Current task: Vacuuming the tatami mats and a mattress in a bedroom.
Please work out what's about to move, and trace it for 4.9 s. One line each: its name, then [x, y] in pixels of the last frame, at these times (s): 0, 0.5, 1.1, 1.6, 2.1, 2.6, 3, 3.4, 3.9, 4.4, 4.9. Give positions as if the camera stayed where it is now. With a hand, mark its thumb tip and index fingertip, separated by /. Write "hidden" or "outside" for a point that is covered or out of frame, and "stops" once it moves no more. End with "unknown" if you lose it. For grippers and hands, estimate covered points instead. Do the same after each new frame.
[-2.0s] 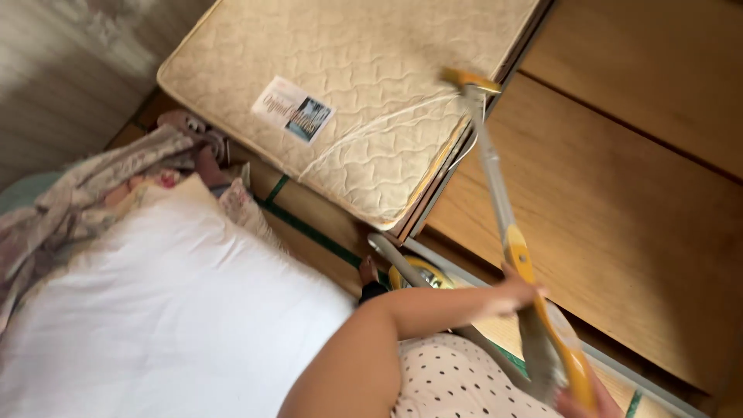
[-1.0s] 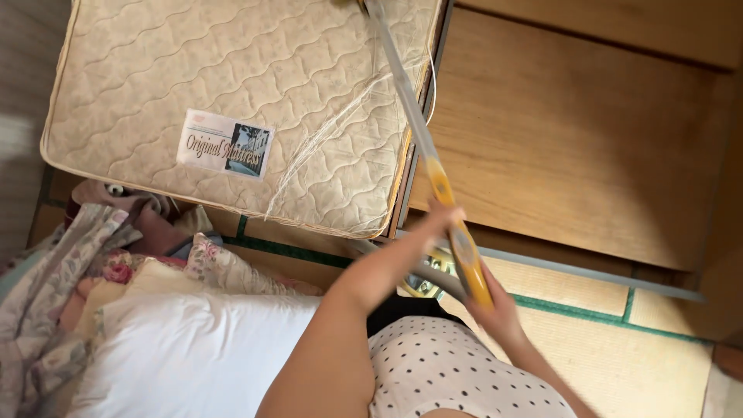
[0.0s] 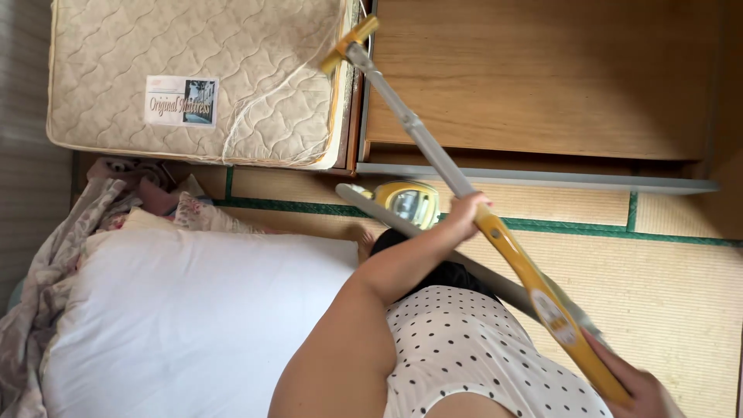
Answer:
yellow and grey vacuum cleaner: [493, 228] [523, 193] [541, 122] [717, 83] outside outside outside outside outside [536, 27] [572, 68]
left hand: [486, 195]/[482, 196] [503, 161]/[505, 163] [514, 103]/[513, 109] [671, 52]/[642, 73] outside outside outside outside outside [522, 12]/[504, 27] [549, 57]/[522, 76]
right hand: [591, 377]/[594, 330] [634, 319]/[616, 267] [668, 196]/[638, 145] unknown

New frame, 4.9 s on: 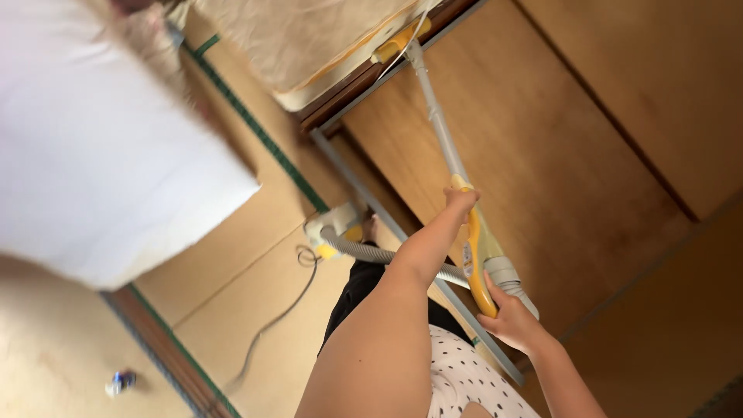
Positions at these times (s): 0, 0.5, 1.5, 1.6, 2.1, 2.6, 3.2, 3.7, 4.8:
yellow and grey vacuum cleaner: [471, 215] [443, 262] [425, 305] [425, 307] [422, 304] [428, 304] [443, 322] [431, 322] [464, 249]
left hand: [478, 193]/[454, 189] [448, 235]/[425, 228] [431, 271]/[404, 261] [428, 270]/[400, 260] [425, 272]/[402, 266] [430, 271]/[405, 262] [442, 297]/[413, 285] [429, 288]/[398, 276] [488, 263]/[463, 242]
right hand: [480, 319]/[485, 270] [465, 373]/[464, 318] outside/[466, 384] outside/[457, 377] outside/[460, 373] outside/[467, 376] outside/[507, 396] outside/[487, 397] [491, 377]/[497, 330]

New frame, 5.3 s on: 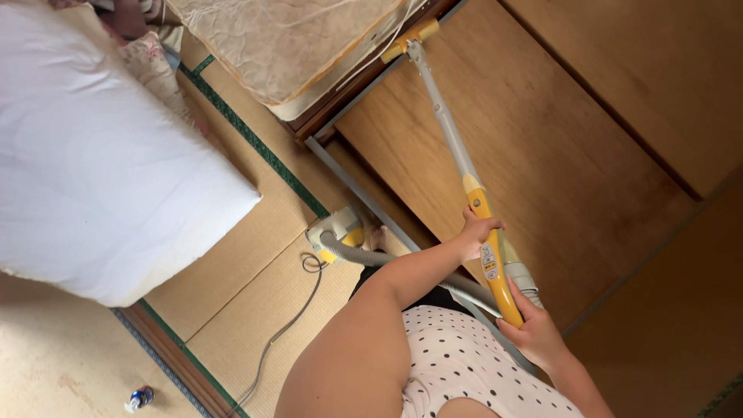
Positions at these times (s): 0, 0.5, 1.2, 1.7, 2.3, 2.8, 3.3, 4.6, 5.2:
yellow and grey vacuum cleaner: [477, 203] [480, 152] [459, 105] [486, 35] outside [496, 20] [505, 16] outside outside
left hand: [501, 222]/[479, 204] [508, 171]/[486, 162] [461, 133]/[467, 136] [432, 124]/[429, 125] [364, 180]/[357, 176] [354, 189]/[348, 181] [404, 159]/[395, 146] [565, 2]/[557, 19] outside
right hand: [499, 318]/[508, 274] [497, 247]/[508, 209] [437, 183]/[456, 154] [454, 97]/[475, 70] [453, 18]/[463, 12] [468, 76]/[490, 48] [482, 59]/[490, 53] [535, 18]/[551, 6] outside

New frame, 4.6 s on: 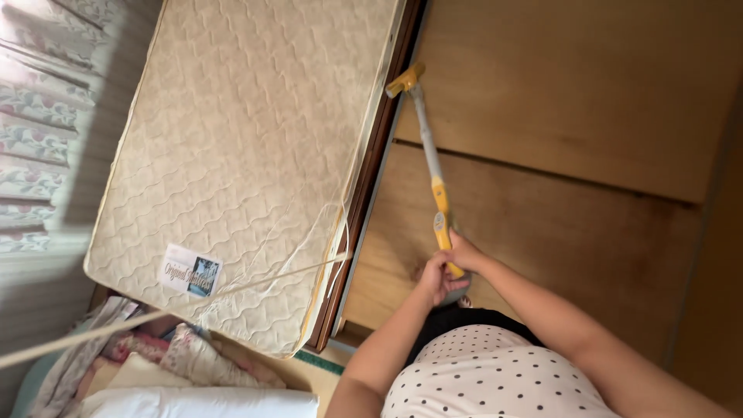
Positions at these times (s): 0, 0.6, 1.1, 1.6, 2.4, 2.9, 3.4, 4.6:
yellow and grey vacuum cleaner: [439, 195] [408, 172] [416, 177] [451, 135] [435, 168] [422, 297] [466, 276] [590, 202]
left hand: [450, 254]/[453, 257] [410, 242]/[405, 247] [407, 256]/[402, 257] [477, 201]/[470, 204] [447, 241]/[441, 243] outside [534, 362]/[525, 366] [639, 286]/[626, 286]
right hand: [438, 252]/[444, 227] [424, 191]/[425, 198] [408, 158]/[410, 163] [443, 121]/[444, 128] [423, 155]/[429, 152] [403, 277]/[410, 261] [444, 263]/[447, 256] [557, 182]/[557, 194]

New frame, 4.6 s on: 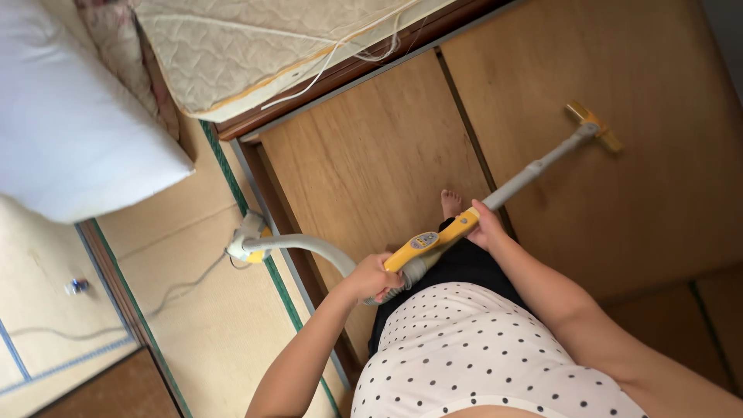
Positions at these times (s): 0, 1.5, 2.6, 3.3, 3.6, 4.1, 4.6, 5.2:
yellow and grey vacuum cleaner: [462, 223] [438, 150] [535, 68] [447, 165] [409, 216] [480, 138] [473, 98] [381, 264]
left hand: [402, 281]/[397, 275] [424, 228]/[414, 223] [511, 115]/[503, 112] [421, 229]/[413, 223] [375, 286]/[371, 279] [453, 197]/[452, 194] [439, 153]/[435, 147] [367, 332]/[363, 317]
right hand: [474, 198]/[465, 207] [430, 134]/[437, 133] [528, 75]/[532, 67] [439, 160]/[447, 147] [404, 203]/[412, 196] [460, 187]/[465, 177] [488, 164]/[484, 163] [382, 247]/[388, 260]

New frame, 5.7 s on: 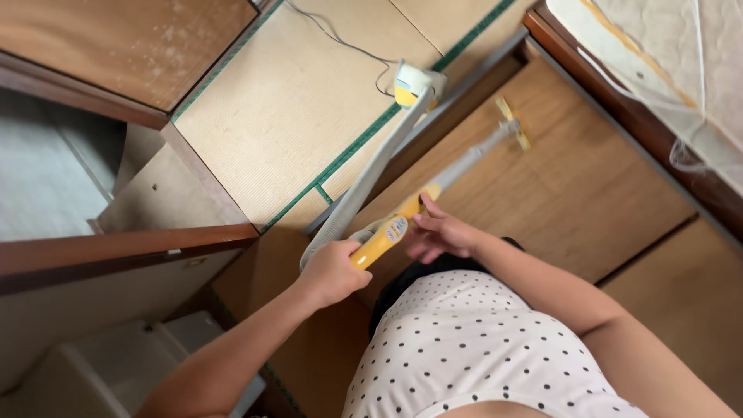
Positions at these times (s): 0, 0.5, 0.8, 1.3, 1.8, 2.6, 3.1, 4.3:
yellow and grey vacuum cleaner: [416, 203] [380, 66] [393, 54] [388, 23] outside outside outside outside
left hand: [370, 280]/[362, 267] [393, 135]/[386, 135] [443, 99]/[430, 87] [357, 107]/[345, 105] [320, 43]/[309, 31] outside outside outside
right hand: [416, 217]/[419, 198] [385, 105]/[386, 103] [413, 77]/[412, 73] [430, 26]/[432, 28] outside outside outside outside

